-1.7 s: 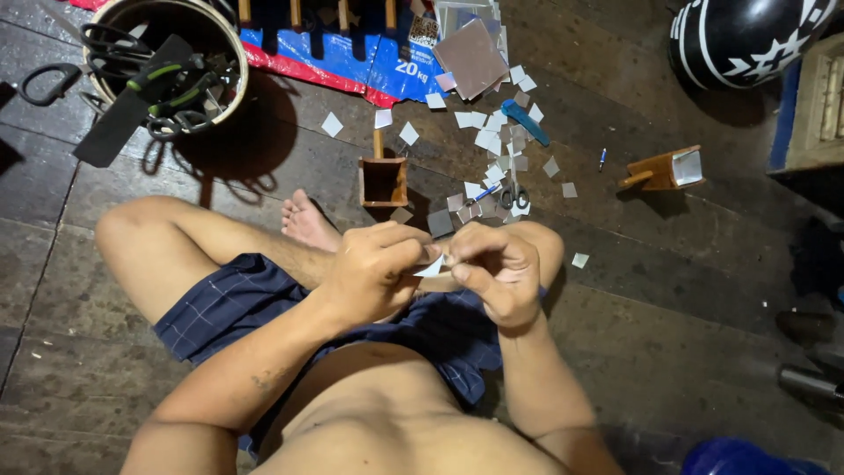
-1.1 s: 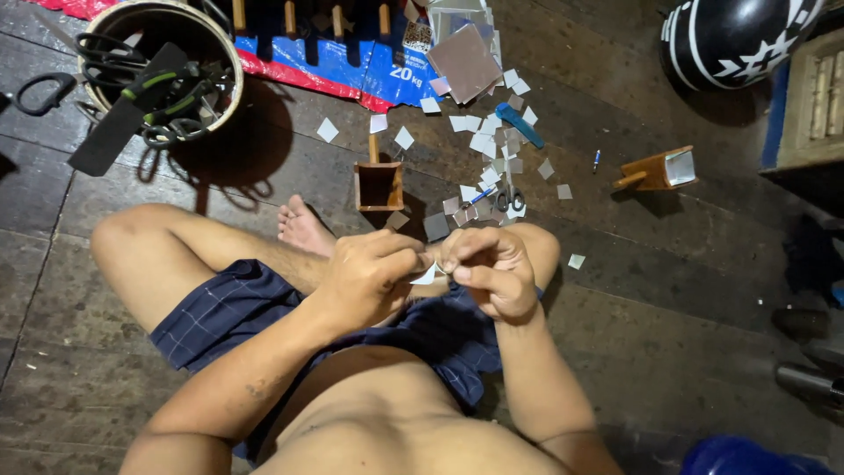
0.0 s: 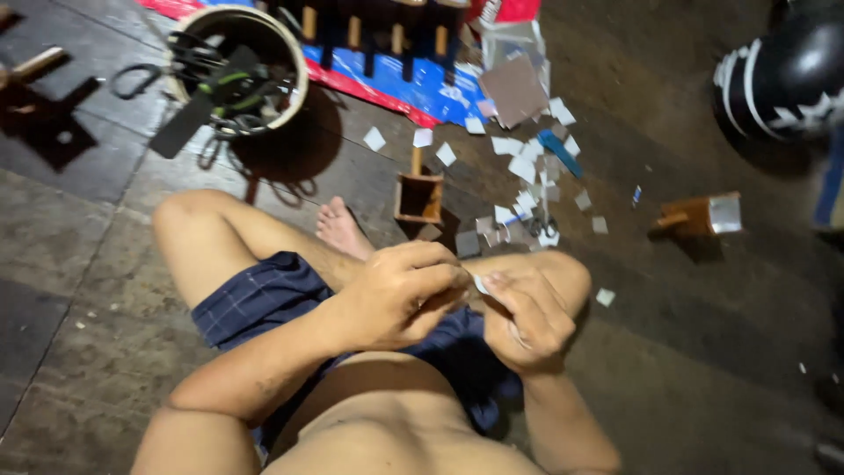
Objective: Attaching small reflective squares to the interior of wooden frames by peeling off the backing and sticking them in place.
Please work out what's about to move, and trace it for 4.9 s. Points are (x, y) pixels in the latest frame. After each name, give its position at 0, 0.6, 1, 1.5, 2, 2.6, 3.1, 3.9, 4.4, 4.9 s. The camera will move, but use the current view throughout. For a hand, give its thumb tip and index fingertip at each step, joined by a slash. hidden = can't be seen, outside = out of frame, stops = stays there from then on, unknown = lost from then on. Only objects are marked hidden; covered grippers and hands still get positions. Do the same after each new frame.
folded reflective liner: (477, 282) (469, 286) (472, 282) (467, 278) (467, 269) (452, 265) (438, 248) (433, 253) (426, 245) (427, 225)
left hand: (459, 292)/(460, 292) (461, 309)/(461, 301) (467, 298)/(463, 298) (461, 299)/(448, 295) (436, 253)/(450, 253) (451, 257)/(448, 267) (411, 236)/(415, 223) (413, 243)/(421, 233) (413, 234)/(410, 231) (412, 233)/(410, 243)
right hand: (491, 272)/(485, 283) (475, 283)/(479, 283) (468, 280)/(475, 279) (464, 276)/(477, 281) (441, 275)/(497, 233) (459, 261)/(456, 268) (456, 254)/(456, 257) (437, 242)/(443, 211) (442, 236)/(440, 217) (447, 223)/(448, 211)

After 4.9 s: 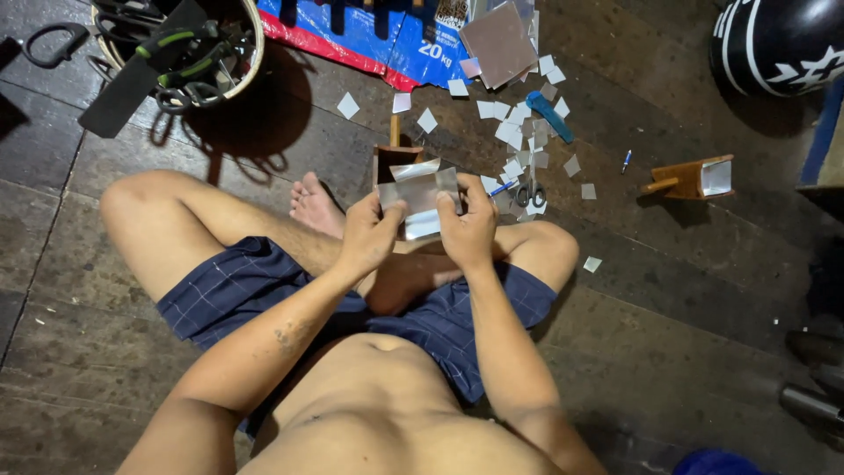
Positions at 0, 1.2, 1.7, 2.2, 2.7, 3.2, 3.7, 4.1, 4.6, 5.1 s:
wooden box frame with peg: (396, 158) (396, 158) (396, 158) (412, 161) (401, 158) (406, 180) (413, 177) stops
folded reflective liner: (419, 198) (415, 201) (438, 200) (457, 201) (425, 195) (408, 165) stops
left hand: (403, 207)/(401, 218) (395, 203)/(391, 214) (422, 208)/(388, 174) (392, 156)/(395, 138) (410, 140)/(428, 128) (391, 165)/(393, 132) (405, 199)/(416, 125) (410, 190)/(414, 132) (407, 184)/(418, 128) (405, 188)/(415, 138)
right hand: (442, 196)/(442, 183) (438, 208)/(437, 189) (460, 202)/(464, 194) (479, 206)/(478, 192) (450, 206)/(452, 188) (432, 178)/(436, 157) (435, 174)/(441, 150) (431, 168)/(437, 146) stops

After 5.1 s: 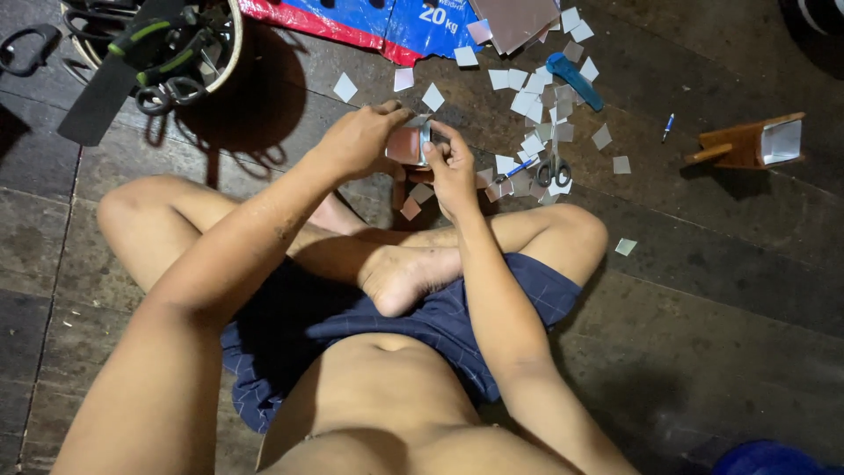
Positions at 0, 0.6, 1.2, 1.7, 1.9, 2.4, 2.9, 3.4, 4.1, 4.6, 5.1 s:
wooden box frame with peg: (410, 166) (408, 165) (409, 166) (408, 159) (408, 159) (407, 170) (416, 176) (418, 177) (424, 179) (426, 177) (423, 171)
folded reflective liner: (407, 142) (407, 143) (406, 147) (411, 145) (412, 146) (410, 158) (422, 163) (424, 164) (428, 165) stops
left hand: (399, 177)/(406, 119) (381, 169)/(406, 117) (389, 182)/(400, 133) (390, 153)/(384, 112) (390, 154)/(388, 111) (395, 162)/(403, 121) (405, 169)/(410, 138) (417, 171)/(426, 143) (424, 154)/(422, 140) (419, 156)/(423, 137) (418, 145)/(419, 135)
right hand: (428, 143)/(434, 124) (422, 153)/(426, 127) (422, 151)/(422, 133) (422, 150)/(430, 134) (403, 161)/(429, 137) (411, 137)/(408, 131) (425, 152)/(432, 151) (435, 153)/(442, 159) (434, 153)/(443, 151) (435, 148)/(446, 146) (443, 159)/(446, 149)

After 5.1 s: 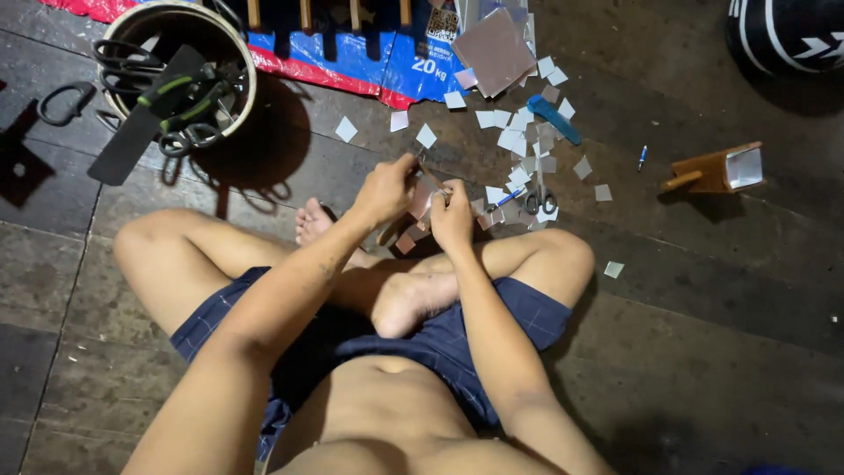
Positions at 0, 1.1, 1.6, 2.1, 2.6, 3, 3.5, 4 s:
wooden box frame with peg: (417, 206) outside outside outside outside stops
folded reflective liner: (423, 195) hidden outside outside stops
wooden box frame with peg: (715, 172) (715, 172) (715, 172) (715, 172) (754, 194) (592, 152) (417, 182) (403, 178)
folded reflective liner: (744, 168) (744, 168) (744, 168) (744, 168) (778, 193) (609, 157) (419, 175) (407, 167)
left hand: (413, 184)/(414, 175) (466, 119)/(456, 101) (450, 137)/(443, 111) (462, 161)/(455, 137) (466, 164)/(457, 136) (482, 186)/(471, 155) (400, 175)/(390, 169) (373, 159)/(374, 160)
right hand: (437, 196)/(440, 187) (548, 6)/outside outside unknown

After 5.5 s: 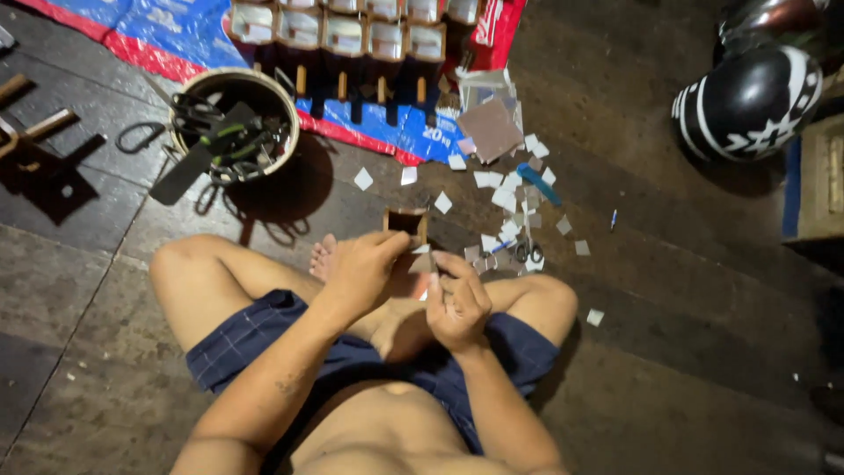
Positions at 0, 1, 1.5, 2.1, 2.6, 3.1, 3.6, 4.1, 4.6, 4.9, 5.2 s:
folded reflective liner: (421, 270) (442, 287) (453, 283) (452, 289) (451, 287) (448, 288) (443, 289) (446, 289) (449, 288) (443, 284) (440, 290)
left hand: (409, 258)/(404, 259) (423, 273)/(430, 282) (435, 278)/(439, 270) (440, 265)/(434, 282) (437, 266)/(429, 285) (439, 269)/(428, 288) (430, 274)/(425, 287) stops
right hand: (432, 270)/(437, 285) (443, 285)/(458, 266) (460, 286)/(470, 263) (457, 282)/(466, 265) (451, 291)/(464, 270) (455, 294)/(459, 285) (453, 295)/(460, 285) (458, 295)/(470, 289) (464, 293)/(474, 289) (459, 293)/(474, 265) (452, 296)/(464, 286)

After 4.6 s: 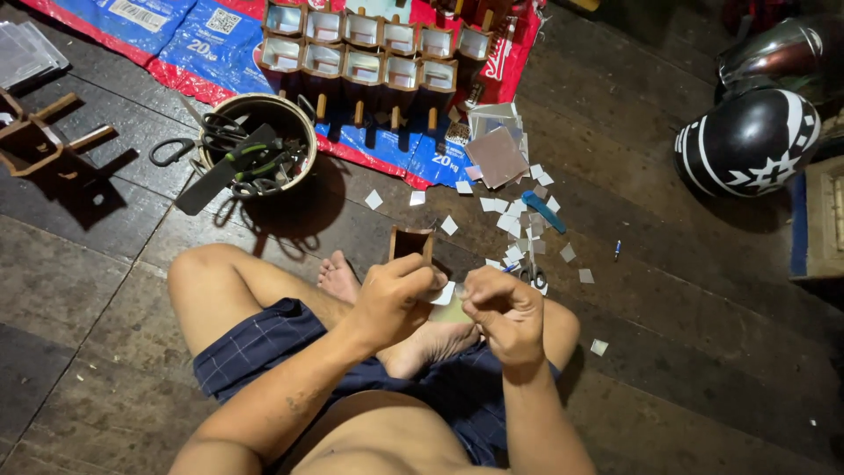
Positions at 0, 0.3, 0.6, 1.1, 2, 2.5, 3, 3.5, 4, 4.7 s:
folded reflective liner: (448, 300) (443, 296) (440, 302) (441, 296) (445, 298) (446, 296) (458, 312) (458, 318) (456, 322) (454, 325)
left hand: (433, 287)/(431, 292) (430, 283)/(426, 291) (429, 289)/(427, 293) (424, 282)/(421, 292) (432, 275)/(423, 297) (439, 289)/(442, 285) (439, 315)/(447, 304) (437, 320)/(441, 312) (432, 326)/(437, 323) (431, 336)/(434, 325)
right hand: (463, 304)/(472, 300) (458, 305)/(472, 278) (452, 307)/(463, 297) (457, 308)/(475, 281) (458, 305)/(469, 294) (453, 301)/(459, 291) (451, 319)/(464, 308) (461, 321)/(461, 313) (456, 330)/(457, 318) (461, 326)/(467, 320)

